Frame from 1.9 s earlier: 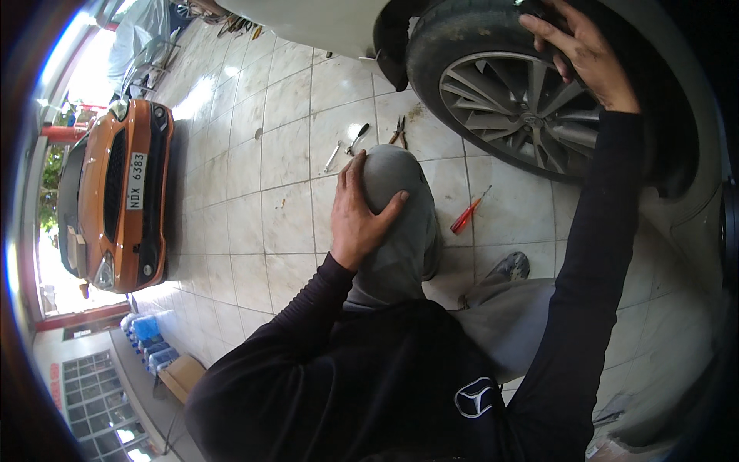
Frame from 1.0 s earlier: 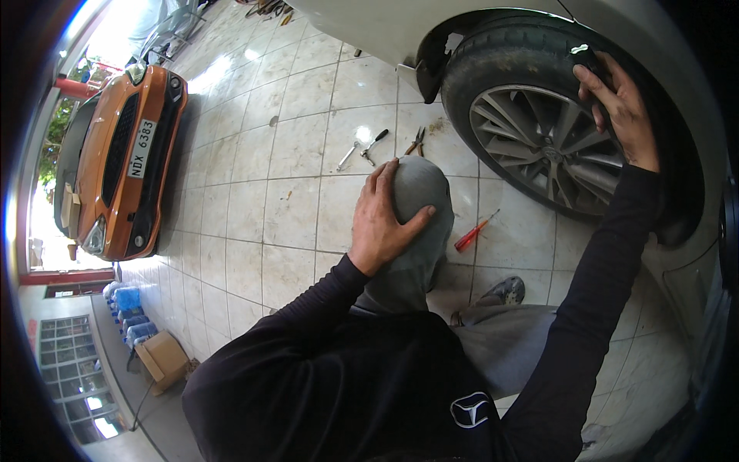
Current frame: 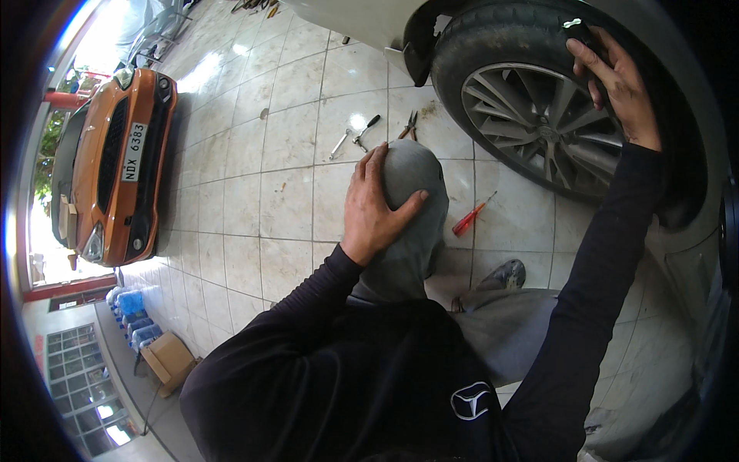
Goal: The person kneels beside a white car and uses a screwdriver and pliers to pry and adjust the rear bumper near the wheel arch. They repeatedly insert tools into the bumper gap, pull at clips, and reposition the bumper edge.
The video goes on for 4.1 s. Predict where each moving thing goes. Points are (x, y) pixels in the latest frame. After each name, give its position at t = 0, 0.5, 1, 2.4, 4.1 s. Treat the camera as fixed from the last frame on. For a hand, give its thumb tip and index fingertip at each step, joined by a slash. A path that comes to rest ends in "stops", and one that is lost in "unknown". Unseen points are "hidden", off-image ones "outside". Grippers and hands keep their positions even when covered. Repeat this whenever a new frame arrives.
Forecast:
left hand: (421, 194)/(382, 144) (421, 195)/(384, 145) (422, 195)/(382, 145) (412, 190)/(379, 143) (361, 207)/(354, 202)
right hand: (572, 45)/(572, 34) (574, 46)/(571, 35) (574, 47)/(574, 35) (576, 42)/(576, 43) (596, 46)/(599, 34)

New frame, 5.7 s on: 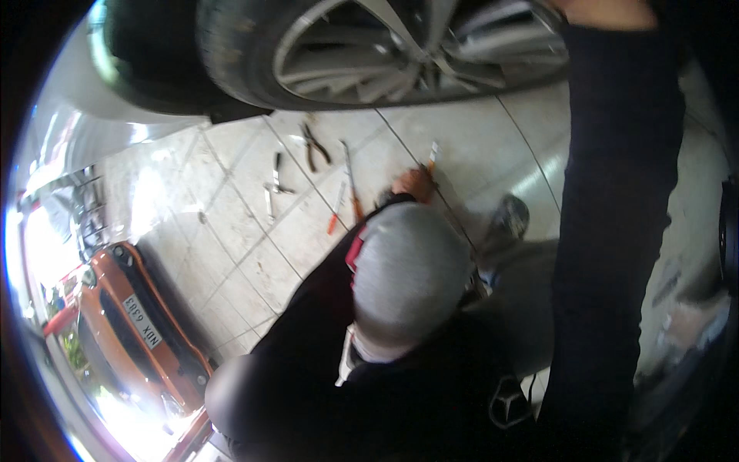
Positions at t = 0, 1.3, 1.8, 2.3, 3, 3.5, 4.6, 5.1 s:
small black flashlight: hidden hidden hidden hidden outside (121, 13) outside (131, 4)
red-orange handled screwdriver: (431, 164) hidden hidden hidden hidden outside (135, 22) (137, 23)
left hand: (431, 184)/(418, 173) (261, 90)/(239, 63) (275, 89)/(236, 62) (318, 84)/(273, 62) (320, 64)/(304, 43) (315, 44)/(306, 26) (317, 84)/(299, 54) (323, 77)/(300, 49)

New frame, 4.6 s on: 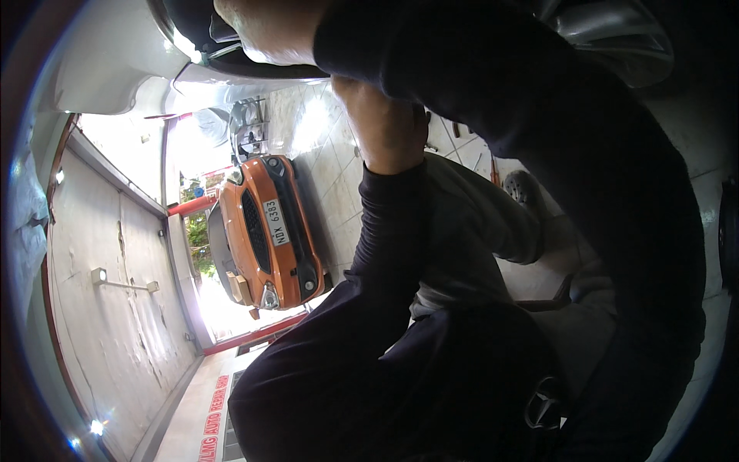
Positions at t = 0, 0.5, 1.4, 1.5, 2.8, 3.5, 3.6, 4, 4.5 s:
small black flashlight: (222, 28) (231, 32) (248, 39) (264, 36) hidden (259, 57) (254, 62) (243, 67) (242, 67)
red-orange handled screwdriver: (238, 46) (238, 49) (256, 56) (269, 53) (481, 169) hidden hidden hidden hidden
orange-handled pry tool with bent tip: (494, 170) (494, 170) (494, 170) (494, 170) (524, 164) (311, 159) (311, 154) (309, 150) (309, 147)
left hand: (409, 71)/(387, 46) (409, 66)/(385, 43) (365, 68)/(351, 44) (367, 73)/(352, 47) (499, 176)/(490, 171) (321, 210)/(297, 174) (322, 207)/(296, 171) (337, 192)/(301, 163) (337, 190)/(304, 158)
right hand: (229, 32)/(236, 34) (252, 24)/(259, 27) (236, 36)/(243, 38) (239, 38)/(246, 39) unknown

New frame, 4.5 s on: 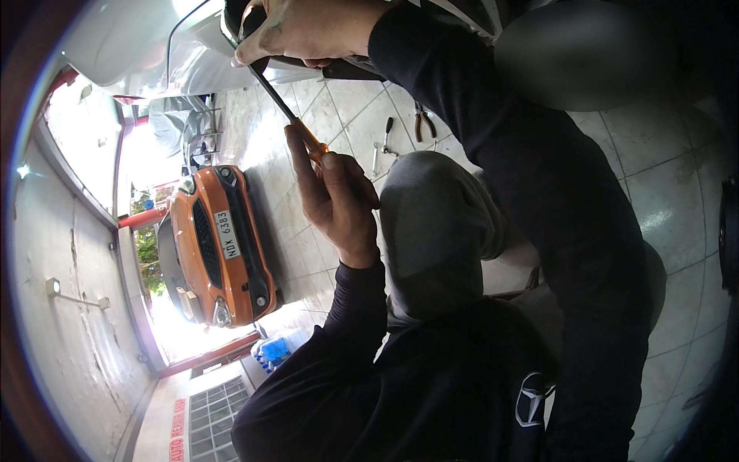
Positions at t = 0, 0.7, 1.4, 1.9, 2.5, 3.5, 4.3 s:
small black flashlight: (253, 21) (268, 16) (267, 52) (262, 55) (246, 58) (271, 47) (286, 29)
orange-handled pry tool with bent tip: (294, 121) (301, 113) (273, 130) (281, 127) (267, 127) (290, 116) (309, 131)
left hand: (327, 159)/(292, 128) (346, 147)/(296, 123) (292, 163)/(265, 133) (305, 165)/(273, 133) (303, 156)/(265, 131) (288, 162)/(317, 115) (313, 168)/(349, 143)
right hand: (249, 40)/(267, 41) (236, 50)/(268, 49) (239, 87)/(257, 75) (241, 88)/(264, 76) (238, 85)/(258, 77) (253, 78)/(267, 73) (260, 56)/(287, 36)

